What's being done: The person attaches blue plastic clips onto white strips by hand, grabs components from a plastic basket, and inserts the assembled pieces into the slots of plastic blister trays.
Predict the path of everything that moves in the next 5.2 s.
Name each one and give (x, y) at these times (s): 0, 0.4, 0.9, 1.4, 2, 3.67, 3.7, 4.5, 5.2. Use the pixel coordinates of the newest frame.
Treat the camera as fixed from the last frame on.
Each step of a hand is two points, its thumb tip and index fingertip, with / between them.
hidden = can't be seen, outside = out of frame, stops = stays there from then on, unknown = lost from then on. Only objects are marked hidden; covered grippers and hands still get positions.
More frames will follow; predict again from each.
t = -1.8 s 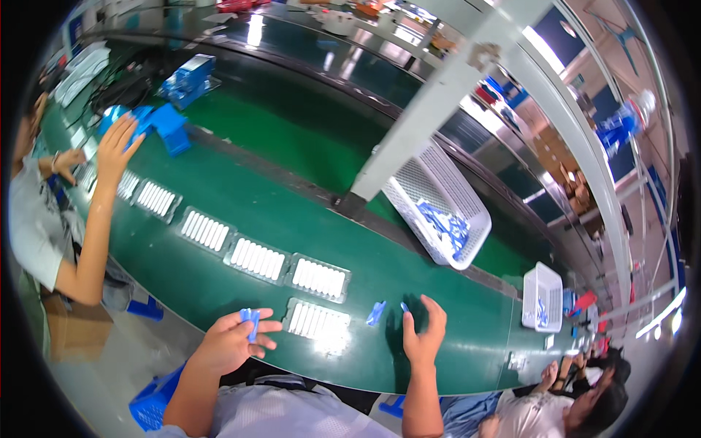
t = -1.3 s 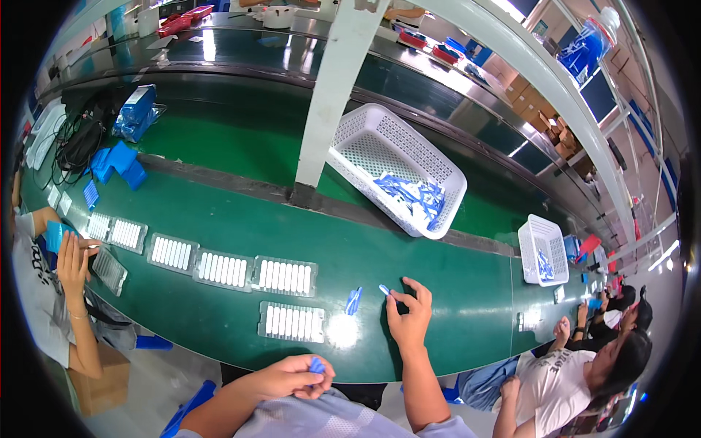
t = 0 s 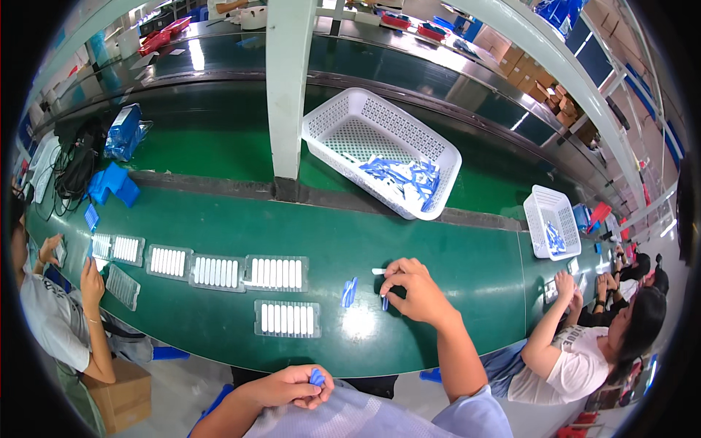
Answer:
small stack of blue strips: (317, 378) (319, 375) (320, 376) (330, 380) (325, 381) (352, 282) (352, 282) (353, 282) (332, 327)
few blue-and-white strips: (384, 301) (388, 300) (388, 300) (381, 299) (382, 299) (368, 302) (367, 302) (366, 309) (358, 334)
left hand: (318, 392)/(329, 390) (319, 390)/(332, 386) (323, 390)/(334, 387) (331, 394)/(342, 391) (329, 394)/(340, 391) (362, 308)/(365, 292) (363, 308)/(365, 292) (362, 310)/(367, 299) (354, 338)/(362, 340)
right hand: (392, 300)/(386, 291) (411, 291)/(405, 280) (399, 288)/(396, 284) (394, 297)/(390, 291) (402, 277)/(406, 271) (376, 311)/(379, 303) (375, 311)/(378, 303) (379, 318)/(382, 315) (365, 350)/(369, 318)

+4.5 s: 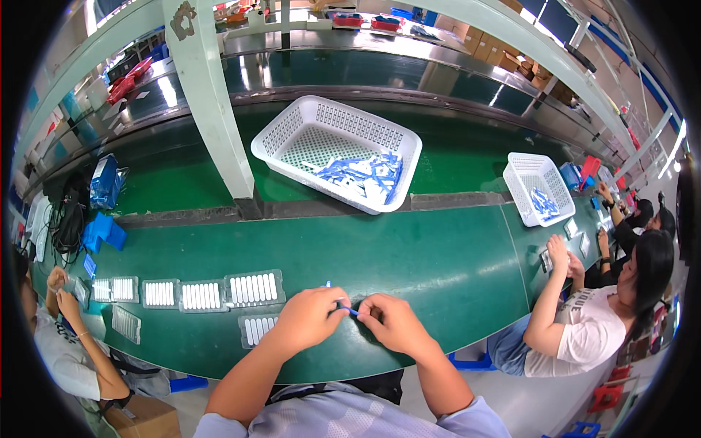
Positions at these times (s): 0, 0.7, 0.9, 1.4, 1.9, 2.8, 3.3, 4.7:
small stack of blue strips: (329, 286) (312, 332) (311, 333) (313, 335) (314, 344) stops
few blue-and-white strips: (348, 310) (339, 336) stops
left hand: (342, 311)/(345, 300) (335, 340)/(345, 341) (333, 340)/(346, 339) (335, 344)/(351, 341) (342, 350)/(345, 354) (328, 343)/(340, 348) (336, 348)/(343, 347) (332, 341)/(344, 346)
right hand: (363, 317)/(365, 314) (343, 351)/(343, 319) (339, 357)/(335, 319) (339, 355)/(341, 321) (353, 340)/(348, 328) (356, 337)/(348, 335) (352, 339)/(345, 338) (350, 340)/(342, 336)

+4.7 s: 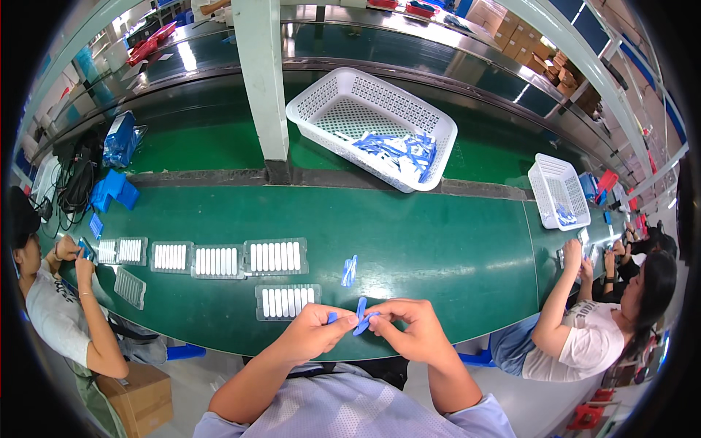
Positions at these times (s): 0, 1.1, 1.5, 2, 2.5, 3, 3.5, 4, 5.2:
small stack of blue strips: (332, 318) (332, 320) (332, 320) (324, 313) (325, 312) (322, 309) (321, 310) (321, 311) (343, 329)

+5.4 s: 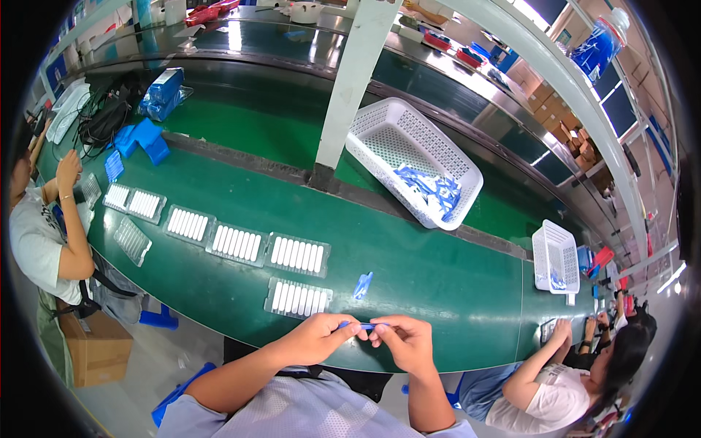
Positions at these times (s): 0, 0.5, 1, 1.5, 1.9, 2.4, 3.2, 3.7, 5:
small stack of blue strips: (344, 325) (335, 330) (360, 313) (340, 334) (312, 349) (265, 359) hidden hidden hidden
few blue-and-white strips: (371, 326) (359, 341) (371, 312) (349, 331) (365, 295) (381, 255) hidden hidden (427, 239)
left hand: (359, 330)/(363, 339) (353, 335)/(359, 339) (374, 310)/(384, 312) (355, 334)/(355, 338) (327, 353)/(320, 357) (265, 366)/(273, 351) (323, 407)/(332, 409) (314, 410)/(324, 410) (272, 360)/(276, 357)
right hand: (376, 329)/(372, 320) (361, 354)/(360, 339) (371, 337)/(371, 307) (362, 348)/(363, 307) (358, 328)/(355, 315) (396, 261)/(395, 256) (480, 245)/(480, 243) (486, 232)/(482, 219) (433, 248)/(434, 252)

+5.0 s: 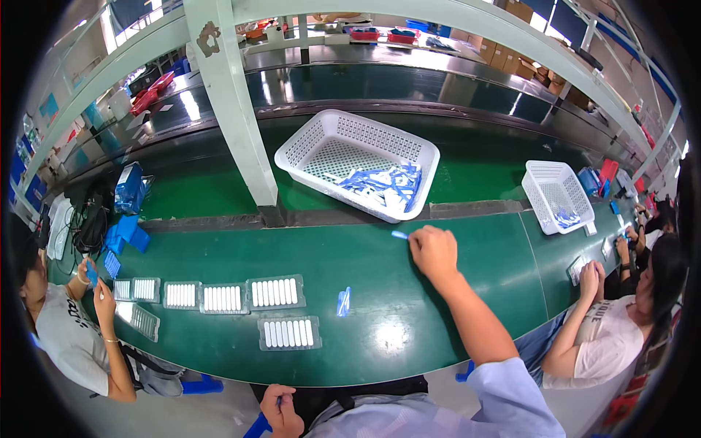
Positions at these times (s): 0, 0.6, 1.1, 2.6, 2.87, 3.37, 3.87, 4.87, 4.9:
small stack of blue strips: hidden (287, 395) (317, 375) hidden hidden hidden hidden hidden hidden
small bunch of blue-and-white strips: (343, 302) (343, 302) (343, 302) (346, 300) (346, 297) (340, 301) (345, 302) (367, 305) (369, 305)
left hand: (287, 393)/(291, 390) (297, 399)/(306, 387) (326, 384)/(341, 377) (349, 317)/(337, 301) (348, 314)/(343, 305) (340, 312)/(338, 309) (334, 302)/(334, 292) (338, 314)/(338, 305) (340, 315)/(340, 306)
right hand: (413, 240)/(416, 243) (381, 288)/(380, 283) (332, 374)/(327, 365) (359, 294)/(358, 290) (359, 294)/(356, 288) (357, 302)/(347, 299) (360, 304)/(357, 299) (385, 308)/(383, 303) (385, 308)/(383, 303)

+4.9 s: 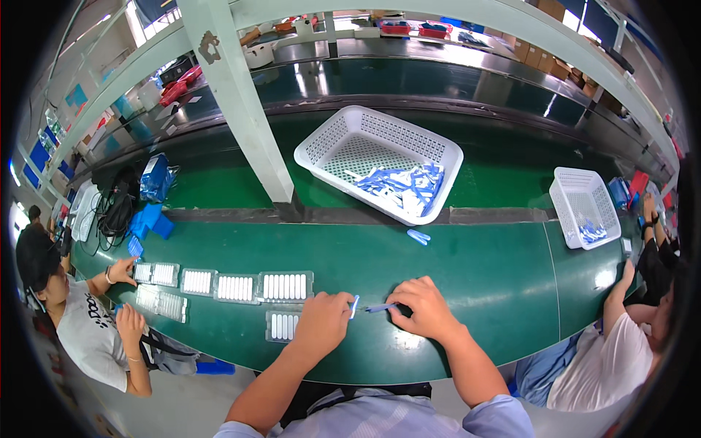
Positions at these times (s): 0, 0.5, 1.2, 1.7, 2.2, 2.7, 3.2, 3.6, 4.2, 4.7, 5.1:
small bunch of blue-and-white strips: (378, 308) (384, 307) (386, 307) (379, 307) (384, 310) (372, 320) (368, 327) (363, 335) (337, 351) (330, 363) (313, 362)
left hand: (349, 314)/(350, 305) (352, 312)/(363, 295) (354, 305)/(362, 294) (343, 313)/(362, 280) (351, 309)/(360, 291) (361, 321)/(373, 310) (354, 328)/(357, 322) (355, 339)/(360, 327) (337, 349)/(348, 339) (331, 365)/(343, 357) (313, 369)/(325, 359)
right hand: (394, 311)/(393, 306) (397, 312)/(396, 306) (399, 311)/(398, 305) (393, 308)/(392, 302) (397, 314)/(395, 308) (384, 324)/(382, 317) (382, 330)/(379, 321) (374, 338)/(370, 331) (339, 361)/(333, 333) (330, 377)/(317, 350) (316, 377)/(307, 355)

